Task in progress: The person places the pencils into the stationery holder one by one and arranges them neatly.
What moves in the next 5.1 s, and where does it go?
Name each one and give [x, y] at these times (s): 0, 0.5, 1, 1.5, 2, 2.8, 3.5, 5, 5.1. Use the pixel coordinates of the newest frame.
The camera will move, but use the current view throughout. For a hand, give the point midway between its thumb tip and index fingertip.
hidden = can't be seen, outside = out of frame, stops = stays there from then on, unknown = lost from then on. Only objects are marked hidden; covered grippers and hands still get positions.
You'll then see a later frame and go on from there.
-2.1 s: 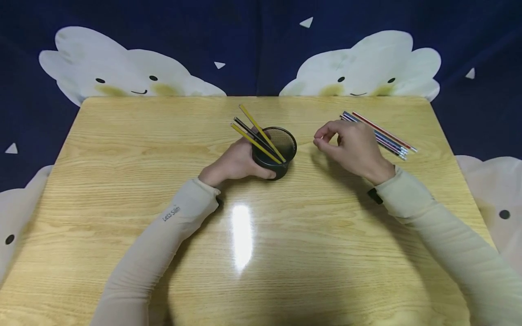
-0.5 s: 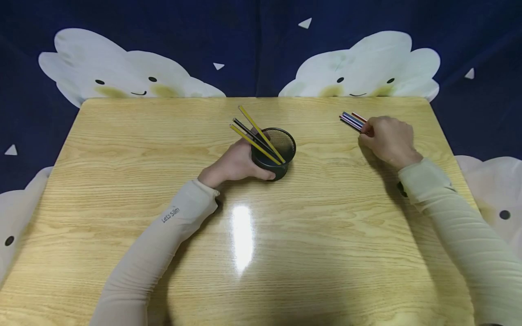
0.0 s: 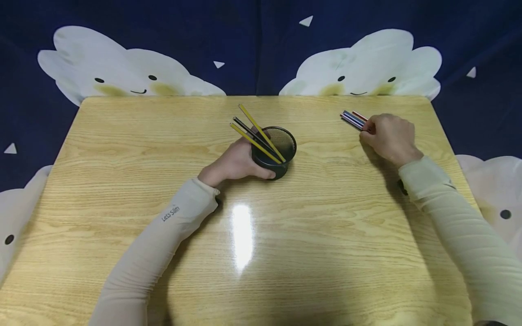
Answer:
black pencil: [373, 138] [372, 140] [367, 142] [338, 141] [309, 122] [290, 94] [278, 115] [263, 130] [263, 130]
right hand: [367, 133] [366, 135] [362, 135] [336, 131] [311, 113] [295, 91] [281, 111] [273, 121] [278, 121]

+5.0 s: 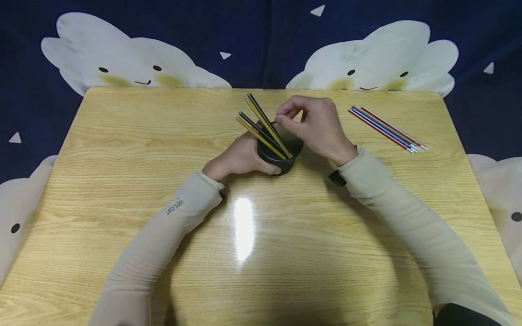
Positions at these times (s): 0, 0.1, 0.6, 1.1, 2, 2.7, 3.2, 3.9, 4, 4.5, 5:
red pencil: [380, 131] [380, 131] [380, 131] [380, 131] [380, 131] [383, 132] [380, 134] [374, 138] [369, 138] [341, 133] [314, 125]
right hand: [281, 116] [285, 116] [324, 123] [351, 132] [372, 129] [381, 131] [380, 131] [373, 135] [370, 134] [344, 133] [317, 127]

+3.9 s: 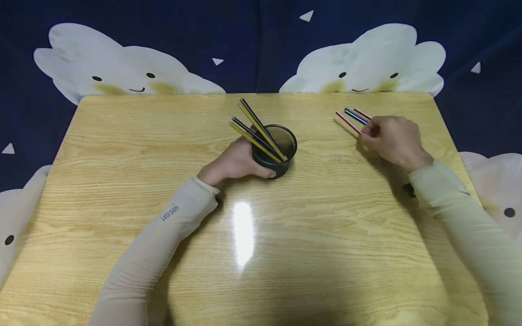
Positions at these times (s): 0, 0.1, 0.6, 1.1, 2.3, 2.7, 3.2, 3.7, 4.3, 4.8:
red pencil: [365, 139] [360, 139] [332, 135] [305, 128] [275, 110] [268, 121] [260, 129] stops
right hand: [365, 135] [362, 135] [336, 134] [308, 129] [280, 116] [274, 124] [266, 130] [264, 132] [267, 133] [298, 126]

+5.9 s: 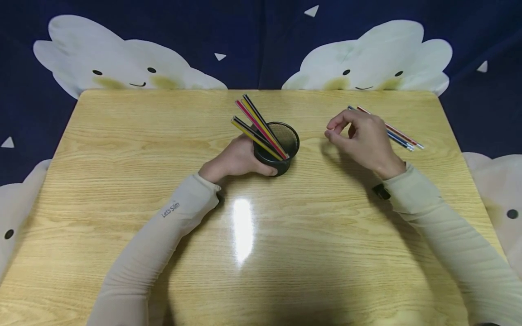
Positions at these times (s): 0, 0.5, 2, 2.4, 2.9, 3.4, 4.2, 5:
blue pencil: [379, 129] [379, 129] [379, 129] [379, 129] [379, 129] [379, 130] [378, 132] [356, 138]
right hand: [331, 130] [345, 130] [375, 129] [377, 129] [376, 127] [376, 126] [375, 128] [356, 132]

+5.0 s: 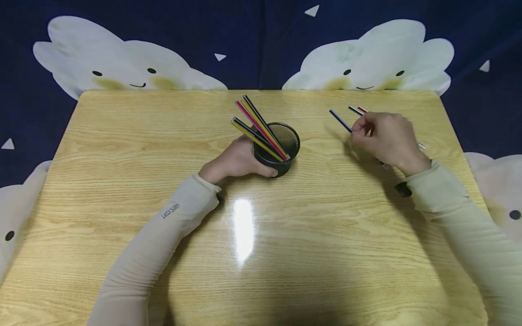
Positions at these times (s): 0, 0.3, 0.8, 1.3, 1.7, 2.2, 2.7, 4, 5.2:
blue pencil: [357, 139] [348, 139] [337, 137] [321, 131] [315, 115] [304, 103] [277, 125] [259, 142] [258, 142]
right hand: [357, 132] [347, 133] [338, 131] [323, 127] [319, 115] [308, 105] [280, 128] [265, 142] [319, 135]

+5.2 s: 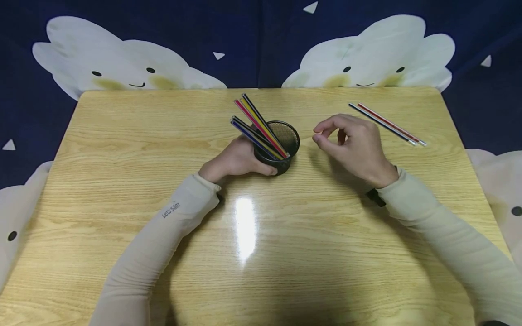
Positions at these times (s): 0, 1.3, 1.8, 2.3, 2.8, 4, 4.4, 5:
dark blue pencil: [381, 124] [381, 124] [381, 124] [383, 124] [382, 125] [345, 127] [329, 124] [320, 92]
right hand: [319, 133] [379, 119] [382, 122] [381, 122] [381, 123] [347, 125] [334, 126] [320, 103]

